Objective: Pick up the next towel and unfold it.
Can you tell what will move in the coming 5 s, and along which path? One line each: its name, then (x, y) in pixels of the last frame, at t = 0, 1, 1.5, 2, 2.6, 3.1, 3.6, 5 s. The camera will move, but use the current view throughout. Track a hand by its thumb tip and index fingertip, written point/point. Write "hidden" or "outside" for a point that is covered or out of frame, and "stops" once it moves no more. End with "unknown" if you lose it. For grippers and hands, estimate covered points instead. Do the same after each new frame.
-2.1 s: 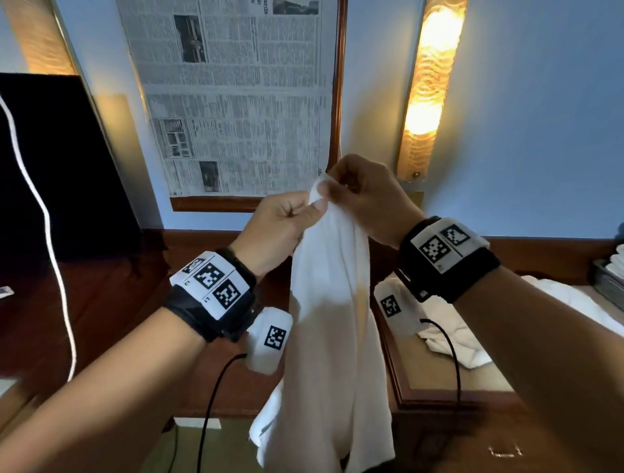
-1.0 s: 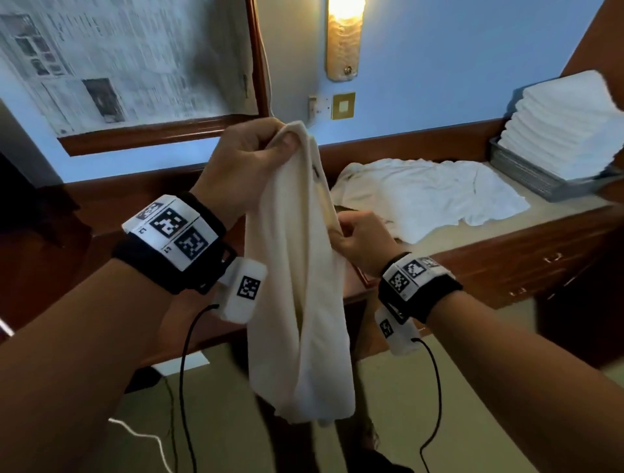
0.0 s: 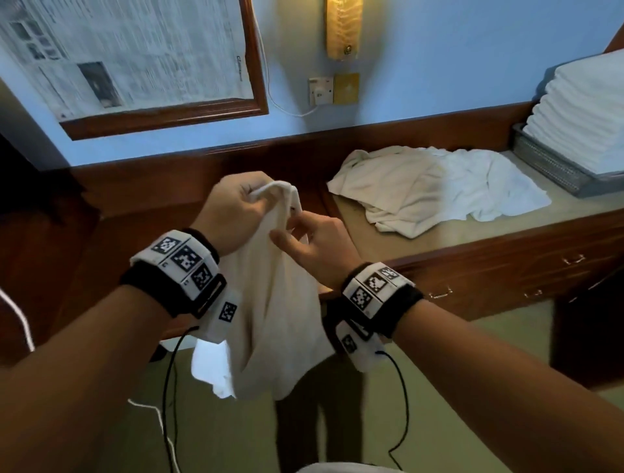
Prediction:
white towel with gold hotel lettering: (273, 302) (260, 296) (200, 336) (205, 322) (249, 290) (219, 299) (228, 271) (179, 288)
left hand: (280, 186)/(282, 199) (156, 135)/(157, 161) (239, 222)/(239, 230) (180, 198)/(179, 201) (227, 246)/(219, 258) (203, 245)/(204, 245) (151, 316)/(147, 322) (4, 258)/(32, 252)
right hand: (274, 233)/(282, 235) (420, 320)/(413, 316) (237, 229)/(239, 230) (193, 176)/(172, 173) (284, 144)/(257, 145) (239, 204)/(221, 206) (254, 144)/(242, 139) (330, 211)/(325, 199)

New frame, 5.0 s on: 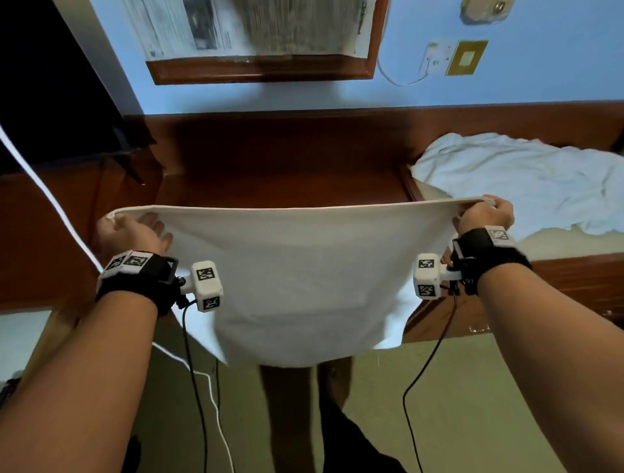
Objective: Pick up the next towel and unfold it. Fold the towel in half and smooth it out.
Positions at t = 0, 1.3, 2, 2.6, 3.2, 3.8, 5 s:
white towel with gold hotel lettering: (297, 278) (297, 229) (296, 226) (298, 226) (297, 229) (301, 227) (300, 214)
left hand: (109, 219)/(130, 214) (257, 244)/(246, 227) (267, 254)/(251, 238) (270, 264)/(253, 246) (251, 298)/(228, 279) (217, 318)/(228, 306) (208, 214)/(214, 216)
right hand: (482, 211)/(477, 196) (351, 235)/(358, 219) (350, 248)/(356, 231) (354, 256)/(361, 237) (371, 281)/(383, 257) (406, 287)/(399, 284) (379, 204)/(375, 205)

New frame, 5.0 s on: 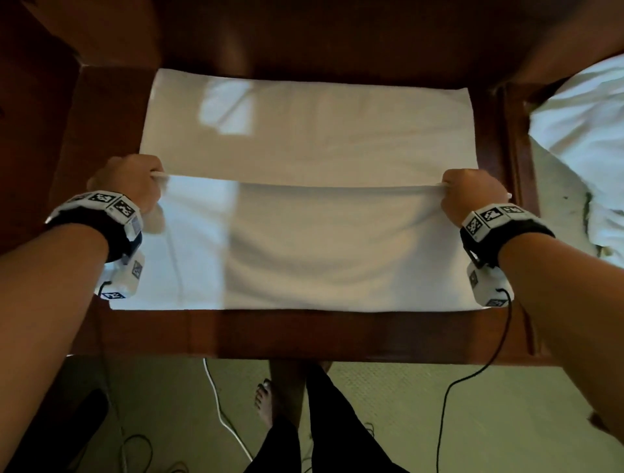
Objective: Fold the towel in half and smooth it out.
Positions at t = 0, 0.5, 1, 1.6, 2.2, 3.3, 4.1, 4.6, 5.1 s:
white towel with gold hotel lettering: (310, 200) (306, 213) (305, 238) (311, 239) (305, 247) (322, 228) (308, 284) (309, 278) (315, 281)
left hand: (143, 183)/(156, 185) (227, 279)/(209, 242) (275, 325)/(263, 272) (261, 340)/(264, 288) (222, 230)/(211, 214) (227, 109)/(229, 104) (206, 352)/(212, 321) (229, 341)/(236, 307) (185, 341)/(198, 302)
right hand: (457, 197)/(449, 194) (399, 273)/(416, 238) (309, 321)/(315, 280) (359, 309)/(373, 272) (390, 259)/(394, 241) (450, 129)/(454, 121) (457, 364)/(454, 336) (472, 349)/(457, 311) (431, 353)/(412, 311)

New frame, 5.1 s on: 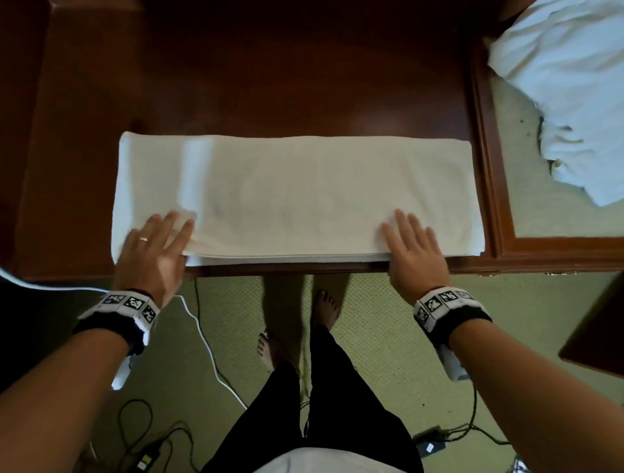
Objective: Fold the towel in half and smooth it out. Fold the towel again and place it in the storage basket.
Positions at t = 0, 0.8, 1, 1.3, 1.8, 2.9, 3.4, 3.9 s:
white towel with gold hotel lettering: (297, 198) (292, 204) (293, 203) (294, 200) (281, 195) (349, 136) (343, 163) (358, 152)
left hand: (178, 262)/(188, 224) (206, 231)/(192, 196) (206, 220)/(180, 189) (283, 227)/(264, 192) (272, 218)/(253, 180) (245, 231)/(243, 218) (242, 213)/(261, 180) (291, 180)/(302, 174)
right hand: (406, 259)/(387, 223) (321, 250)/(328, 213) (306, 225)/(319, 209) (343, 212)/(350, 181) (457, 211)/(464, 210) (443, 67)/(442, 50) (332, 247)/(331, 224) (389, 233)/(394, 225)

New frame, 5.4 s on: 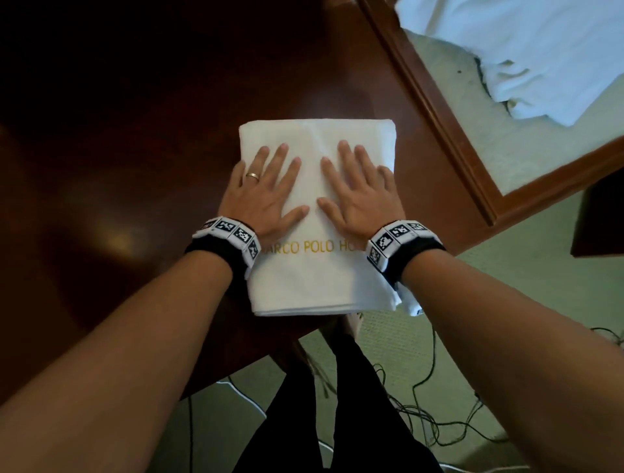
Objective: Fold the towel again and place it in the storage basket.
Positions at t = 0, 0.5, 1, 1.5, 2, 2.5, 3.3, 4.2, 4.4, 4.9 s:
white towel with gold hotel lettering: (319, 215) (318, 216) (354, 228) outside outside outside outside outside outside outside
left hand: (306, 206)/(293, 158) (300, 246)/(256, 240) (327, 238)/(298, 213) outside outside outside outside outside outside outside
right hand: (326, 198)/(333, 160) (363, 238)/(391, 236) (403, 229)/(423, 228) outside outside outside outside outside outside outside

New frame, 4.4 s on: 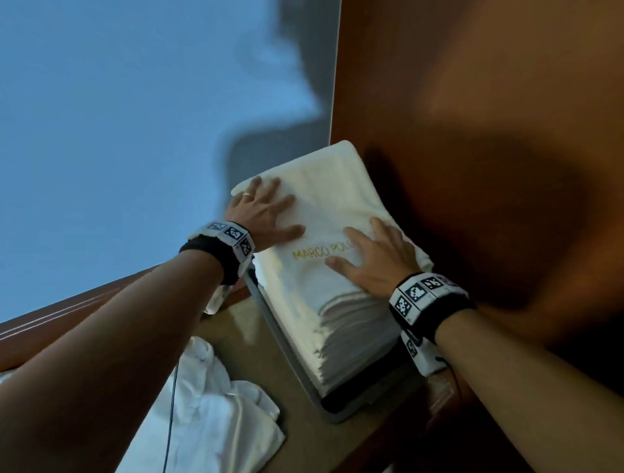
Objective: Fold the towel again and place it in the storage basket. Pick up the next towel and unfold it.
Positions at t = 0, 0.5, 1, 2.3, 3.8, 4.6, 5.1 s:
white towel with gold hotel lettering: (327, 226) (325, 225) (314, 226) hidden hidden hidden hidden
second white towel with gold lettering: (185, 419) (185, 419) (185, 419) (113, 450) outside outside outside
left hand: (303, 228)/(292, 192) (307, 228)/(299, 194) (249, 245)/(249, 236) outside unknown
right hand: (328, 258)/(345, 229) (319, 263)/(333, 234) (331, 273)/(353, 246) (60, 471)/(79, 453) unknown

